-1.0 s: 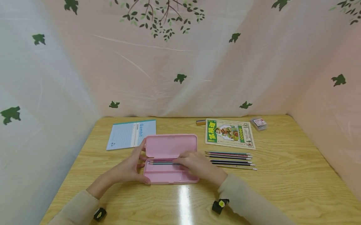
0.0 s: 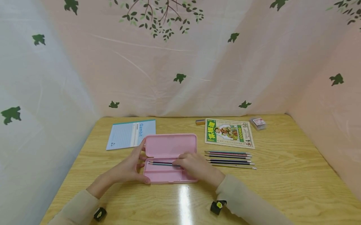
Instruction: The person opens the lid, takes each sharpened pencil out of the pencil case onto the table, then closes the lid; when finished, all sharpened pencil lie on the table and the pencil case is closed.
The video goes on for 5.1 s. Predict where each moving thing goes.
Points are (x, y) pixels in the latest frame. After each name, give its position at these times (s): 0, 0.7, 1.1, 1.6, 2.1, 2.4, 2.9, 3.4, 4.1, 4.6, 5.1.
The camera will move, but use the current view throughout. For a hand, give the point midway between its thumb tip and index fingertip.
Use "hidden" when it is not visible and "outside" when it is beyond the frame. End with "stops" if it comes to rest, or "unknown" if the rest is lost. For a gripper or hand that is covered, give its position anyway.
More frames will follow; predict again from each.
teal striped pencil: (171, 164) (172, 163) (172, 162) (172, 163) (172, 162) (173, 161) (174, 160) (182, 159) (209, 156) (230, 159) (232, 169)
right hand: (177, 165) (177, 165) (176, 164) (176, 164) (175, 163) (175, 163) (178, 162) (192, 157) (216, 154) (234, 158) (239, 169)

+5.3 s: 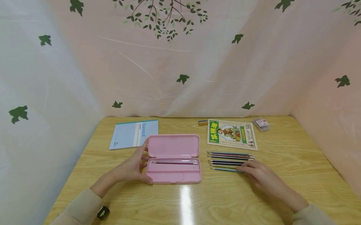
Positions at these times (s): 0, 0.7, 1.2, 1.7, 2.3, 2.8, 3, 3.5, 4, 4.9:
red striped pencil: (175, 163) (175, 163) (175, 163) (175, 163) (175, 163) (175, 164) (174, 166) (175, 166) (174, 166) (186, 158)
right hand: (242, 171) (242, 171) (241, 169) (211, 159) (181, 164) (180, 165) (181, 166) (181, 166) (181, 166) (196, 160)

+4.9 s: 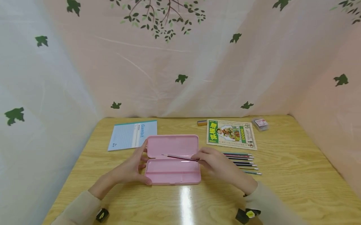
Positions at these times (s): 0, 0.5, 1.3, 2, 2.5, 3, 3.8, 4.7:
red striped pencil: (185, 159) (215, 162) (235, 173) stops
right hand: (195, 161) (225, 164) (242, 174) (243, 172) (243, 171) (232, 158) (198, 153) (198, 153)

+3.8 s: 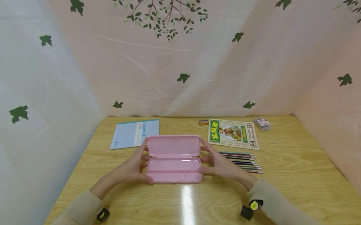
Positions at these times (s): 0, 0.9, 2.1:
pink pencil case: (174, 160) (174, 166) (174, 170)
left hand: (151, 158) (153, 163) (157, 171)
right hand: (200, 153) (200, 152) (196, 166)

